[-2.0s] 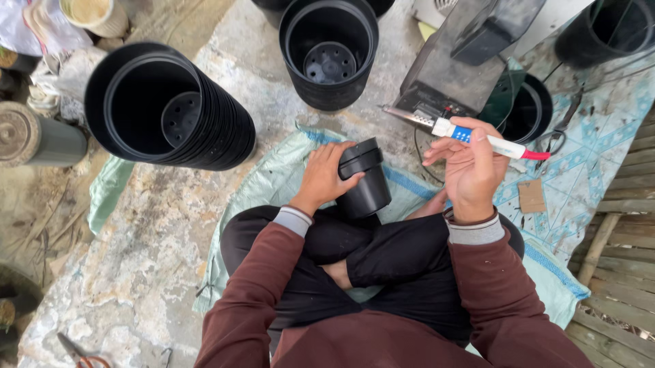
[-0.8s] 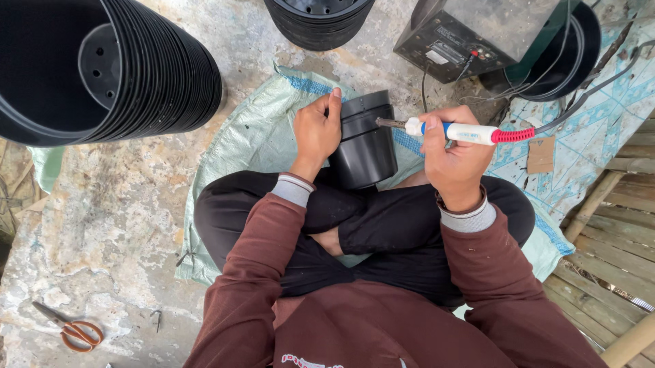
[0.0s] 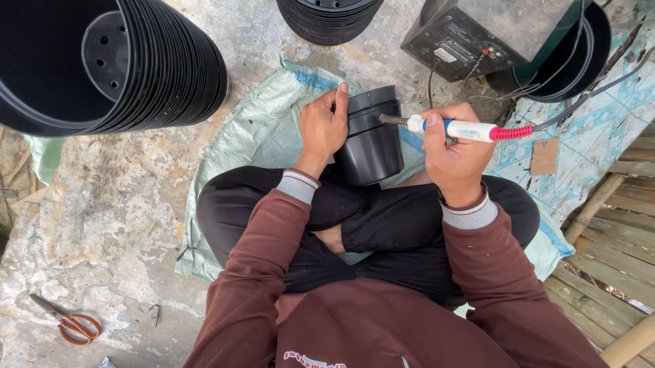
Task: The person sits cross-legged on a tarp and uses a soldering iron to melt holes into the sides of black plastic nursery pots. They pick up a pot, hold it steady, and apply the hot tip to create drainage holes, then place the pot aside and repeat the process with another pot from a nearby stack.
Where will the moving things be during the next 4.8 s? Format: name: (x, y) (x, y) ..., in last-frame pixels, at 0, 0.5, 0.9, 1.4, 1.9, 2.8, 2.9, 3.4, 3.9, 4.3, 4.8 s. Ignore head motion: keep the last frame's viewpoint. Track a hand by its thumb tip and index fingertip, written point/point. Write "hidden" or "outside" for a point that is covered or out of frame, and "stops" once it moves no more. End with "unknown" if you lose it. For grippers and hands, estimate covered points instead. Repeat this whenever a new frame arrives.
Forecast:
white and blue soldering iron: (452, 128) (448, 125) (436, 122) (429, 120) (420, 123) (457, 93) (445, 97) (476, 126) (441, 132) (436, 128) (428, 128)
black plastic nursery pot: (368, 143) (368, 143) (367, 144) (367, 143) (365, 142) (372, 175) (375, 178) (361, 144) stops
dusty grey-black pot with rim holes: (369, 97) (370, 97) (369, 98) (369, 98) (368, 97) (378, 124) (383, 129) (362, 98) stops
left hand: (346, 86)/(345, 113) (347, 87)/(346, 109) (343, 86)/(344, 105) (344, 84)/(343, 107) (343, 83)/(343, 104) (311, 108)/(336, 77) (355, 130)/(363, 111) (337, 87)/(338, 108) stops
right hand: (432, 114)/(430, 118) (424, 114)/(425, 117) (411, 110)/(416, 118) (403, 106)/(408, 117) (395, 111)/(400, 120) (452, 78)/(440, 80) (433, 84)/(426, 84) (460, 112)/(453, 112) (421, 119)/(419, 120) (416, 118)/(414, 118) (406, 118)/(408, 119)

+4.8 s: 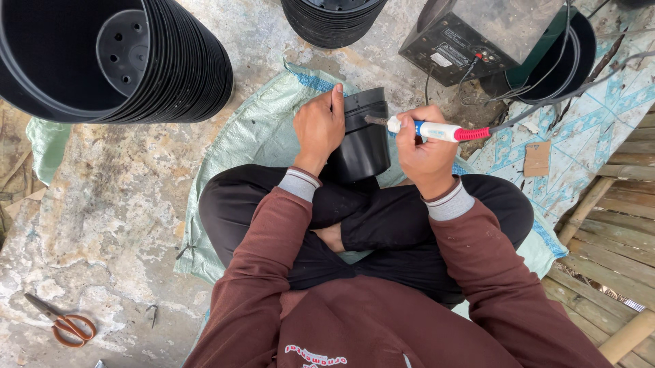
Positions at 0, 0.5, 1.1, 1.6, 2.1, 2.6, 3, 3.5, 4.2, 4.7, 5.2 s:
white and blue soldering iron: (426, 129) (417, 126) (409, 125) (471, 86) (444, 95) (470, 119) (434, 132) (434, 131) (431, 128) (421, 122) (416, 120)
black plastic nursery pot: (359, 143) (359, 143) (358, 144) (370, 153) (376, 172) (363, 146) (358, 141) stops
dusty grey-black pot with rim holes: (362, 97) (362, 98) (363, 100) (374, 91) (379, 125) (362, 100) stops
left hand: (340, 86)/(337, 110) (339, 87)/(337, 110) (342, 87)/(339, 109) (312, 71)/(329, 91) (333, 110)/(354, 105) (335, 92)/(334, 113) (339, 86)/(336, 109) stops
right hand: (404, 119)/(406, 119) (395, 115)/(396, 119) (386, 115)/(392, 121) (480, 74)/(461, 69) (429, 79)/(426, 78) (450, 106)/(448, 103) (416, 122)/(413, 120) (414, 121)/(413, 120) (410, 119)/(409, 117) (401, 114)/(400, 115) (394, 112)/(397, 114)

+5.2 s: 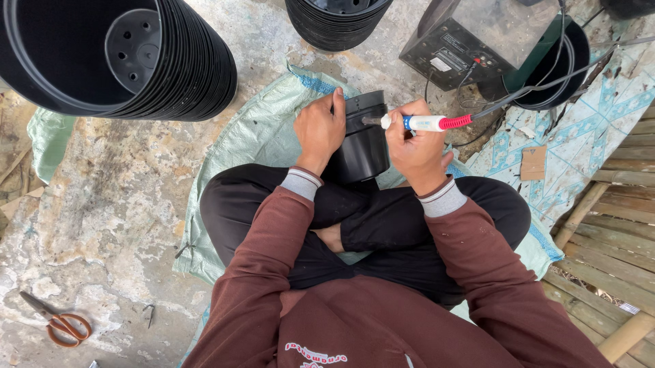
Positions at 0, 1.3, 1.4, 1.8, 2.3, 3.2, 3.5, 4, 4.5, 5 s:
white and blue soldering iron: (416, 123) (533, 104) (530, 101) (519, 90) (518, 89) (515, 97) (514, 99) (509, 101) (513, 100) (507, 128)
black plastic nursery pot: (358, 144) (226, 69) (49, 66) (98, 53) stops
dusty grey-black pot with rim holes: (362, 100) (133, 149) outside outside outside outside outside outside outside (370, 89)
black plastic nursery pot: (338, 4) (338, 4) (338, 4) (338, 4) (338, 4) (338, 4) (338, 4) (338, 4) outside (441, 156)
left hand: (340, 91)/(339, 111) (127, 170)/(138, 110) (22, 187)/(7, 118) (103, 67)/(67, 51) (96, 46)/outside outside outside (347, 11)/outside outside (375, 162)/(350, 116)
right hand: (394, 115)/(397, 116) (549, 87)/(521, 95) (546, 82)/(521, 91) (529, 70)/(509, 80) (525, 73)/(502, 82) (523, 81)/(502, 90) (524, 83)/(503, 91) (515, 85)/(494, 92) (516, 89)/(503, 83) (512, 145)/(519, 109)

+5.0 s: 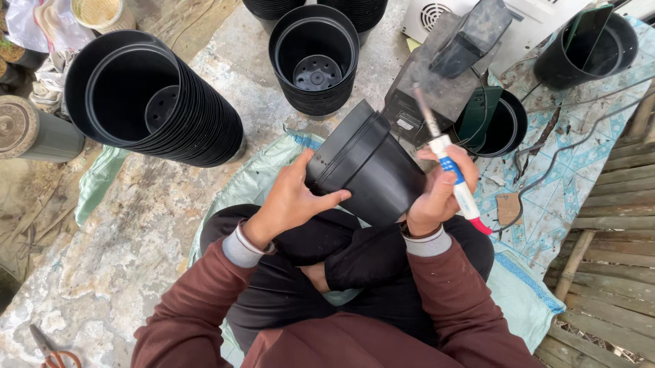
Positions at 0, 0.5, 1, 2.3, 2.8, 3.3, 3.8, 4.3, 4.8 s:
white and blue soldering iron: (448, 164) (448, 160) (435, 163) (414, 173) (412, 170) (412, 170) (411, 171) (407, 171) (402, 169)
dusty grey-black pot with rim holes: (338, 138) (348, 165) (355, 161) stops
black plastic nursery pot: (377, 174) (348, 195) stops
left hand: (347, 197)/(327, 161) (345, 193)/(338, 163) (346, 165)/(342, 164) (337, 153)/(337, 173) stops
right hand: (453, 176)/(456, 149) (440, 148)/(433, 143) (420, 153)/(417, 151) (395, 165)/(394, 167) (395, 163)/(392, 166) (394, 163)/(392, 166) (393, 163)/(392, 165) (388, 165)/(387, 168) (383, 163)/(385, 168)

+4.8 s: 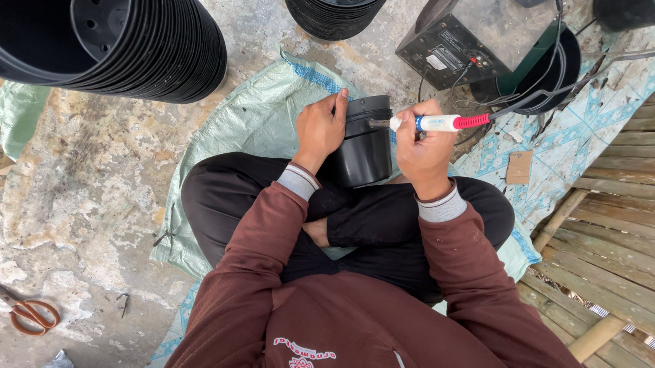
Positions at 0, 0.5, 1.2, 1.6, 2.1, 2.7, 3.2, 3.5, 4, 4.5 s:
white and blue soldering iron: (428, 123) (420, 122) (488, 114) (451, 99) (429, 101) (455, 136) (431, 137) (429, 135) (427, 132) (421, 127)
dusty grey-black pot with rim holes: (366, 104) (367, 105) (361, 102) (377, 95) (372, 131) (356, 103) (361, 104) stops
black plastic nursery pot: (362, 148) (363, 148) (358, 152) (367, 161) (365, 181) (351, 149) stops
left hand: (346, 90)/(342, 113) (346, 90)/(343, 113) (331, 83)/(328, 112) (297, 87)/(319, 84) (348, 128)/(342, 126) (338, 91)/(334, 112) (345, 92)/(341, 110) stops
right hand: (406, 113)/(407, 119) (398, 113)/(400, 120) (477, 99)/(464, 98) (460, 88)/(431, 88) (427, 90)/(412, 96) (435, 121)/(430, 125) (408, 124)/(408, 127) (408, 123)/(408, 125) (406, 121)/(406, 124) (397, 118)/(397, 123)

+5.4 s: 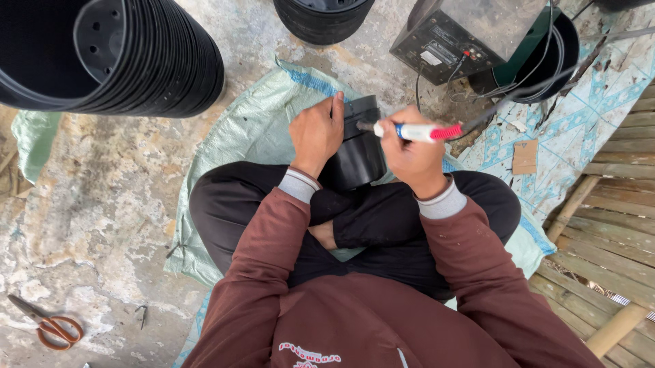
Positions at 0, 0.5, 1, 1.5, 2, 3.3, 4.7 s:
white and blue soldering iron: (409, 131) (446, 91) (436, 97) (450, 129) (434, 131) (420, 129) (530, 94)
dusty grey-black pot with rim holes: (358, 105) (367, 92) (378, 130) (355, 105) (360, 106) (359, 106) (347, 66)
black plastic nursery pot: (354, 151) (366, 157) (372, 180) (358, 151) (361, 151) (360, 150) (344, 144)
left hand: (341, 93)/(337, 115) (302, 88)/(327, 100) (352, 123)/(349, 129) (333, 95)/(331, 116) (341, 96)/(337, 117) (340, 96)/(337, 117) (283, 75)/(311, 82)
right hand: (390, 122)/(392, 126) (452, 80)/(434, 79) (425, 86)/(419, 89) (429, 116)/(427, 120) (411, 120)/(409, 122) (397, 120)/(397, 123) (547, 83)/(527, 89)

